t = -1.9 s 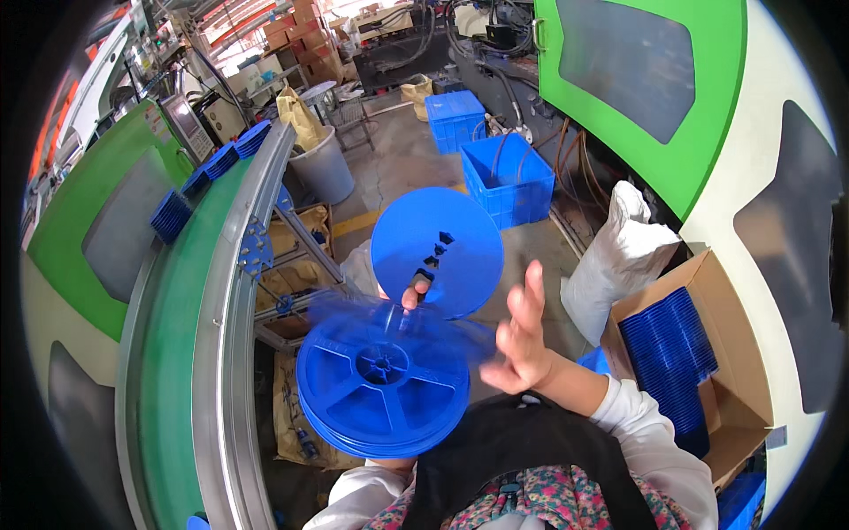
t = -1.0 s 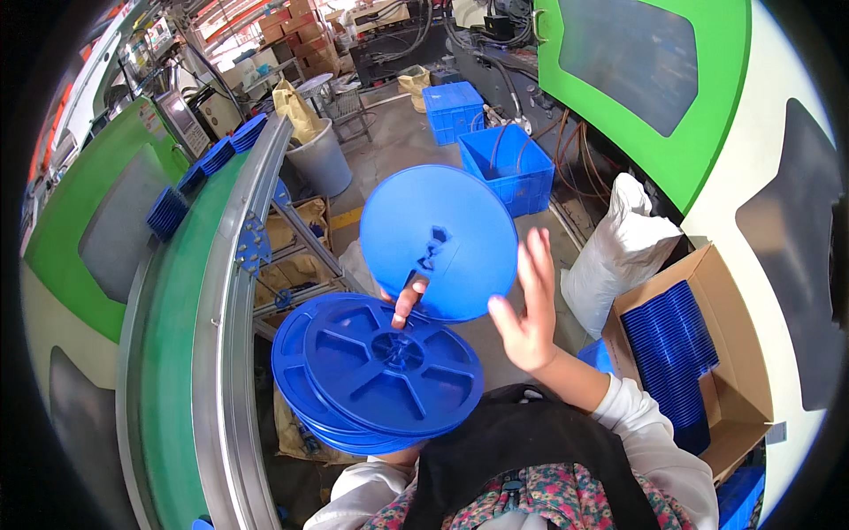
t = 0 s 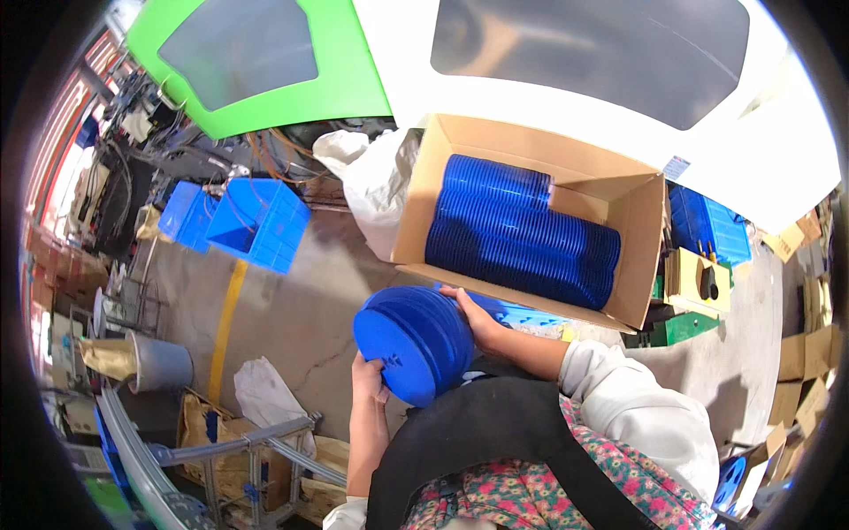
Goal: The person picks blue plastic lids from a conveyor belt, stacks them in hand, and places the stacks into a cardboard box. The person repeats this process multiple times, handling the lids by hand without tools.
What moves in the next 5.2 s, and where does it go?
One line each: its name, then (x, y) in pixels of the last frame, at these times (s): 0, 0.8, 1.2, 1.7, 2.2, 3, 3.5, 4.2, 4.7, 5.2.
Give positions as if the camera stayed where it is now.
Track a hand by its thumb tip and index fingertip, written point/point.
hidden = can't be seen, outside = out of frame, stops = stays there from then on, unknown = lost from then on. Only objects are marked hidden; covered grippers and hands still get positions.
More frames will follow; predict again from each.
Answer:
stack of blue plastic lids: (414, 343) (577, 231) (587, 213) (578, 210) (575, 211) (559, 195) hidden hidden hidden hidden
left hand: (386, 356)/(380, 336) (521, 228)/(544, 235) (553, 227)/(578, 232) (552, 230)/(580, 231) (548, 230)/(577, 234) (502, 243)/(517, 247) (331, 387)/(339, 373) outside outside outside
right hand: (456, 288)/(435, 289) (619, 233)/(615, 216) (586, 184)/(587, 185) (562, 172)/(570, 178) (558, 172)/(562, 168) (578, 255)/(577, 252) (374, 343)/(364, 337) outside (144, 516)/(149, 513) (150, 520)/(155, 521)

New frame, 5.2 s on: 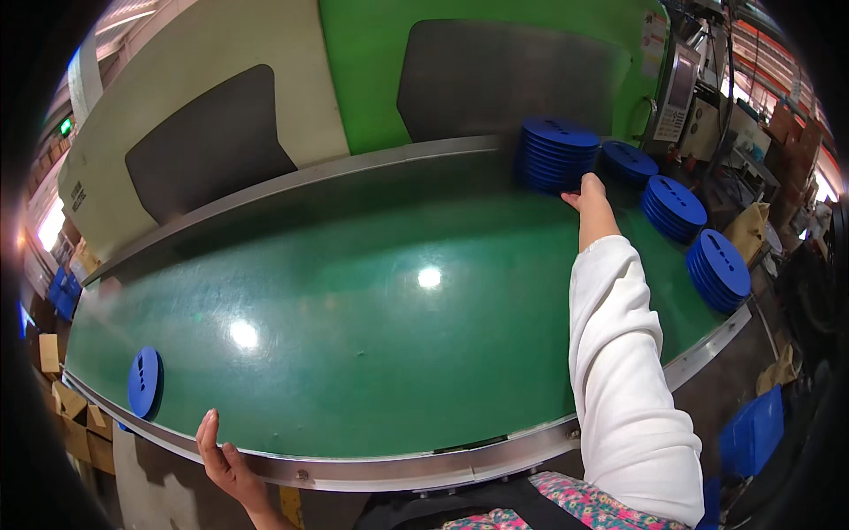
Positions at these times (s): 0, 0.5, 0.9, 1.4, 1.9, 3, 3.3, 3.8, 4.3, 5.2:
stack of blue plastic lids: (557, 156) (556, 148) (441, 116) (129, 422) outside hidden hidden hidden hidden hidden
left hand: (222, 441)/(212, 415) (228, 439)/(219, 417) (234, 440)/(227, 418) (119, 501)/(134, 472) unknown
right hand: (582, 175)/(577, 178) (571, 177)/(570, 172) (494, 138)/(487, 133) (157, 396)/(157, 394) outside unknown

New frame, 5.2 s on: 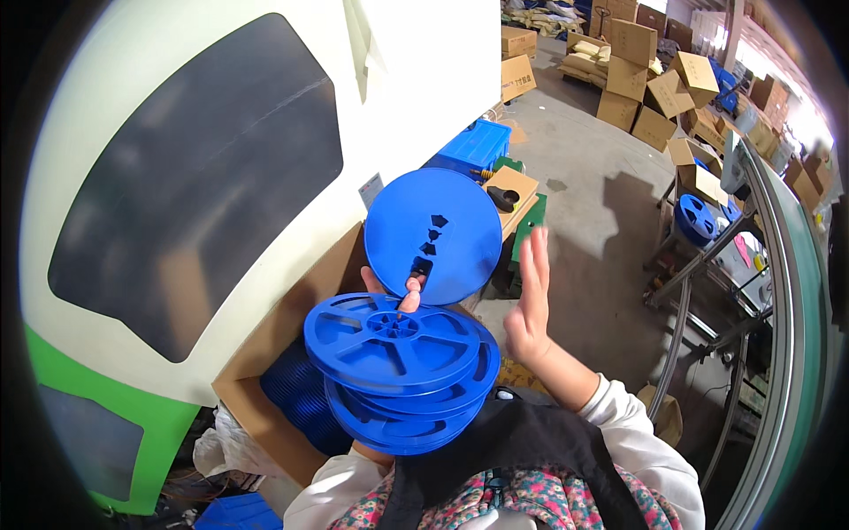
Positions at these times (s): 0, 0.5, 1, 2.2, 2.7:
stack of blue plastic lids: (415, 311) (413, 313) (409, 316) (406, 320) (412, 337)
left hand: (411, 285)/(370, 258) (436, 295)/(428, 260) (429, 293)/(418, 262) (418, 296)/(409, 273) (436, 333)/(434, 318)
right hand: (499, 309)/(524, 243) (501, 301)/(531, 236) (494, 295)/(533, 238) (492, 296)/(536, 245) (555, 256)/(535, 225)

